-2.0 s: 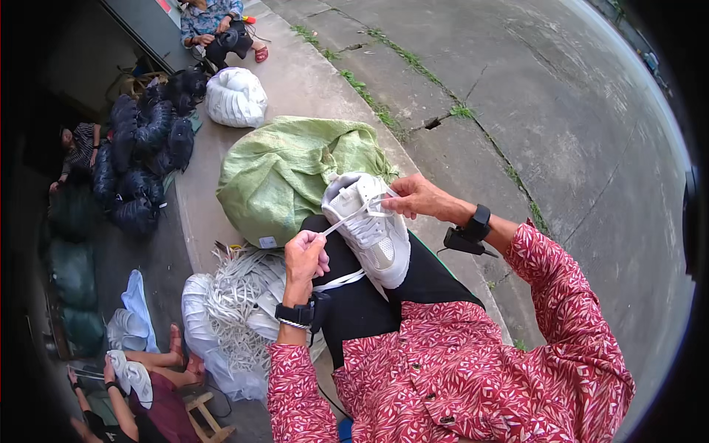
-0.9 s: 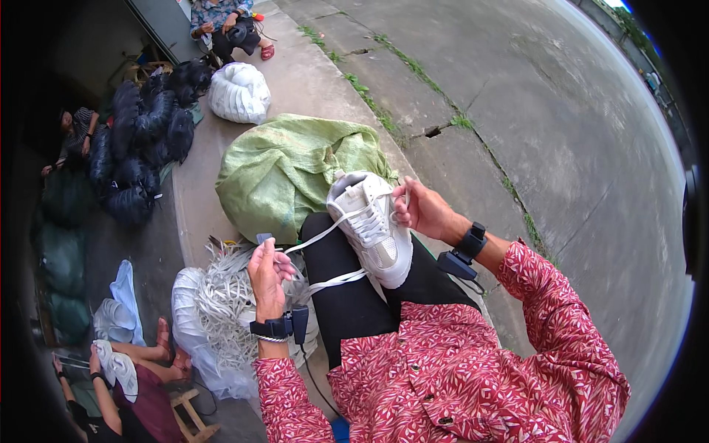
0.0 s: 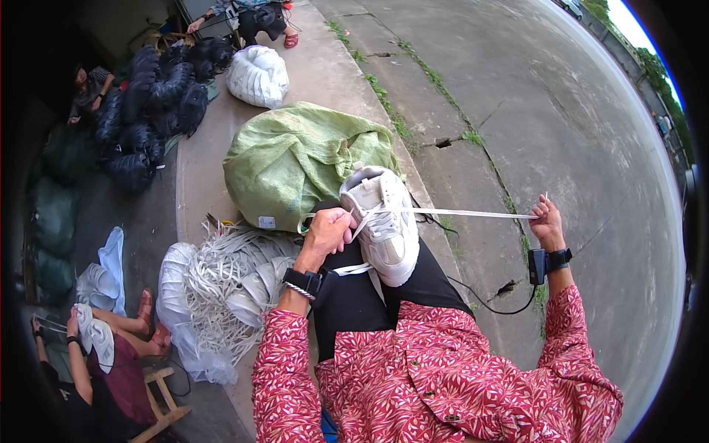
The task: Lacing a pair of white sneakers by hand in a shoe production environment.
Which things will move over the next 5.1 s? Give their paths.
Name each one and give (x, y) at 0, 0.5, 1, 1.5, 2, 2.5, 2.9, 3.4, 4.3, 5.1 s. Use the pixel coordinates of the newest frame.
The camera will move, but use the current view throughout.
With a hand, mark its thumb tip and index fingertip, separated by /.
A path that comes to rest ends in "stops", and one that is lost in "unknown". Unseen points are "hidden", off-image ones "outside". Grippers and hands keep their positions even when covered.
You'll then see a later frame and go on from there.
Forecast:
white shoelace: (388, 210) (387, 214) (372, 214) (369, 213) (360, 218) (375, 214) (387, 205) (372, 209) (358, 211) (369, 203)
left hand: (347, 214)/(353, 227) (345, 214)/(347, 226) (342, 213)/(338, 220) (344, 214)/(349, 194) (345, 211)/(343, 201) (349, 213)/(347, 198) (384, 197)/(380, 195) (425, 234)/(421, 234) (279, 224)/(278, 223) (298, 203)/(299, 203)
right hand: (545, 197)/(541, 196) (488, 190)/(482, 193) (394, 201)/(394, 212) (389, 196)/(396, 197) (360, 210)/(358, 207) (381, 189)/(378, 182) (401, 193)/(398, 181) (393, 195)/(381, 184) (389, 187)/(380, 187) (422, 138)/(412, 145)

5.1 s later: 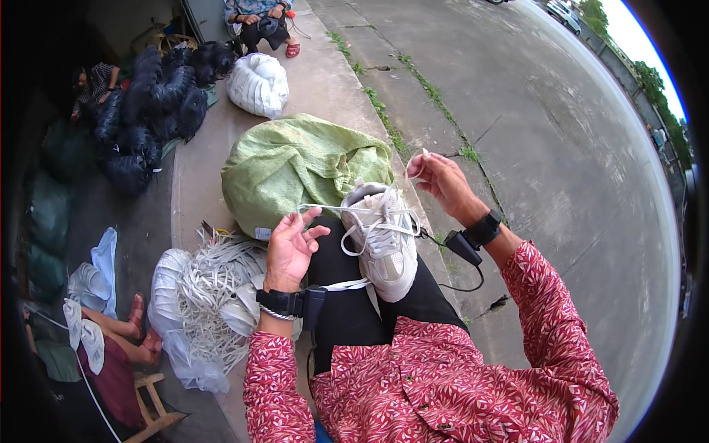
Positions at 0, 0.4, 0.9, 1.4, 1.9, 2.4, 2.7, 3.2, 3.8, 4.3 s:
white shoelace: (371, 218) (369, 219) (371, 213) (379, 210) (382, 209) (387, 208) (387, 208) (381, 211) (367, 220) (373, 216)
left hand: (300, 216)/(301, 216) (245, 230)/(249, 234) (358, 258)/(353, 242) (360, 260)/(353, 252) (334, 226)/(327, 230) (349, 226)/(340, 229) (349, 227)/(339, 229) (332, 233)/(325, 217) (318, 235)/(316, 243) (321, 217)/(314, 199)
right hand: (425, 155)/(414, 162) (395, 176)/(384, 190) (435, 151)/(426, 159) (463, 145)/(456, 151) (481, 137)/(476, 142) (522, 126)/(516, 128) (531, 121)/(525, 124) (472, 153)/(464, 157) (382, 193)/(377, 203) (451, 156)/(442, 161)

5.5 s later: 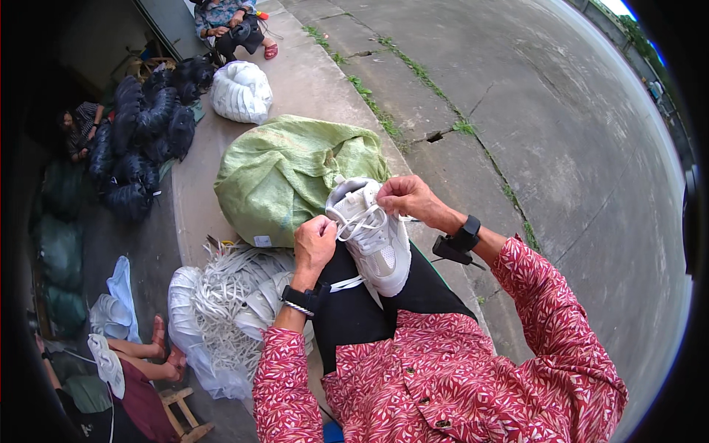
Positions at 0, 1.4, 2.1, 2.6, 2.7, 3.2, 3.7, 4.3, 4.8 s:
white shoelace: (360, 218) (361, 220) (381, 209) (371, 213) (373, 212) (371, 211) (359, 217) stops
left hand: (333, 221)/(332, 230) (322, 221)/(322, 203) (354, 206)/(356, 201) (360, 206)/(360, 201) (362, 206)/(361, 200) (362, 206)/(360, 201) (295, 249)/(291, 248) (338, 232)/(340, 239) (312, 230)/(324, 241)
right hand: (381, 201)/(380, 202) (388, 168)/(388, 165) (390, 170)/(384, 153) (375, 204)/(362, 187) (378, 204)/(366, 187) (378, 204)/(365, 185) (394, 185)/(384, 171) (384, 210)/(395, 223) (407, 195)/(404, 210)

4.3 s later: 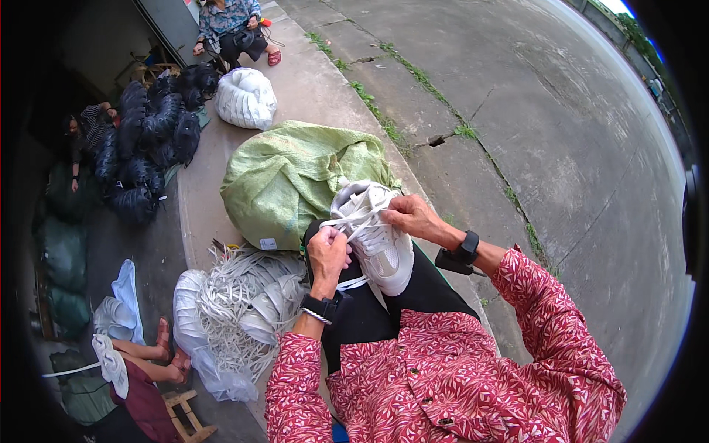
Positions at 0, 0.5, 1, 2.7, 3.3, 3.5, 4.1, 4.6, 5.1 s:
white sneaker: (376, 237) (376, 237) (376, 237) (376, 237) (403, 175) (407, 185) (417, 219) (419, 248) hidden
white sneaker: hidden hidden hidden hidden (399, 241) (406, 244) (278, 194) (372, 214) (396, 222)
white shoelace: (362, 220) (361, 223) (365, 221) (355, 216) (423, 169) (423, 169) (423, 169) hidden hidden
left hand: (341, 233)/(343, 240) (316, 232)/(328, 242) (341, 229)/(348, 242) (313, 233)/(322, 240) (355, 231)/(353, 228) (386, 213)/(366, 205) (243, 209)/(259, 200) (342, 186)/(336, 185) (371, 186)/(348, 193)
right hand: (386, 212)/(396, 224) (408, 197)/(405, 211) (392, 201)/(394, 219) (382, 178)/(382, 174) (420, 157)/(411, 158) (419, 162)/(409, 164) (437, 179)/(424, 173) (394, 174)/(382, 176) (392, 155)/(387, 149)

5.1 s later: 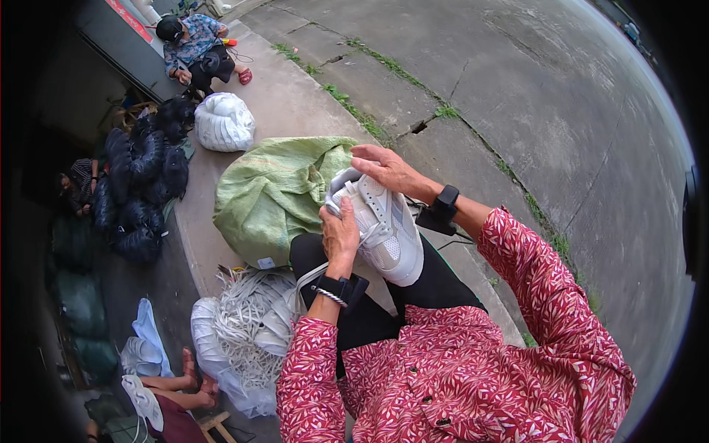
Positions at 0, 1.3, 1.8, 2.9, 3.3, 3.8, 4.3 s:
white sneaker: (377, 226) (363, 247) (361, 248) (360, 242) stops
white shoelace: (371, 235) (362, 254) (401, 268) (342, 247) (350, 238) (358, 233) (364, 230)
left hand: (345, 195)/(327, 204) (354, 265)/(339, 256) (390, 328)/(381, 324) (202, 331)/(215, 330) (315, 251)/(335, 253) (275, 260)/(286, 258) (267, 296)/(270, 298)
right hand: (357, 161)/(354, 154) (336, 214)/(326, 198) (336, 213)/(327, 196) (406, 120)/(402, 124) (463, 96)/(455, 95) (492, 83)/(488, 79) (523, 111)/(520, 104)

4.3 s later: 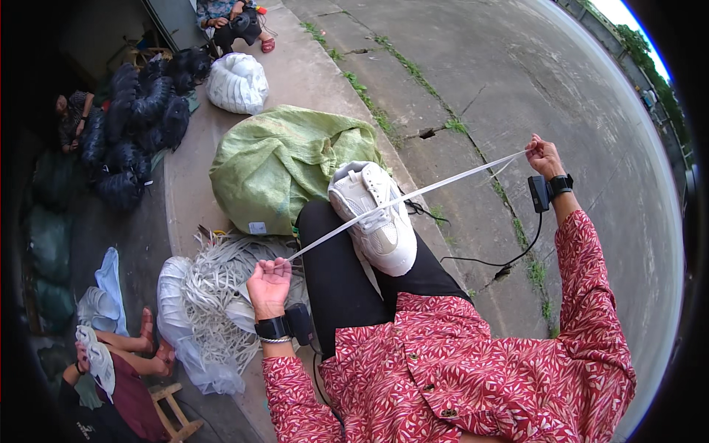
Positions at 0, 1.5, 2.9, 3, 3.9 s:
white shoelace: (382, 206) (371, 213) (366, 223) (368, 220) (311, 258)
left hand: (256, 260)/(261, 262) (281, 239)/(284, 238) (349, 220)/(343, 223) (350, 219)/(344, 223) (342, 226)/(340, 237)
right hand: (534, 139)/(532, 132) (449, 184)/(445, 186) (379, 203)/(371, 192) (379, 201)/(373, 192) (342, 221)/(347, 217)

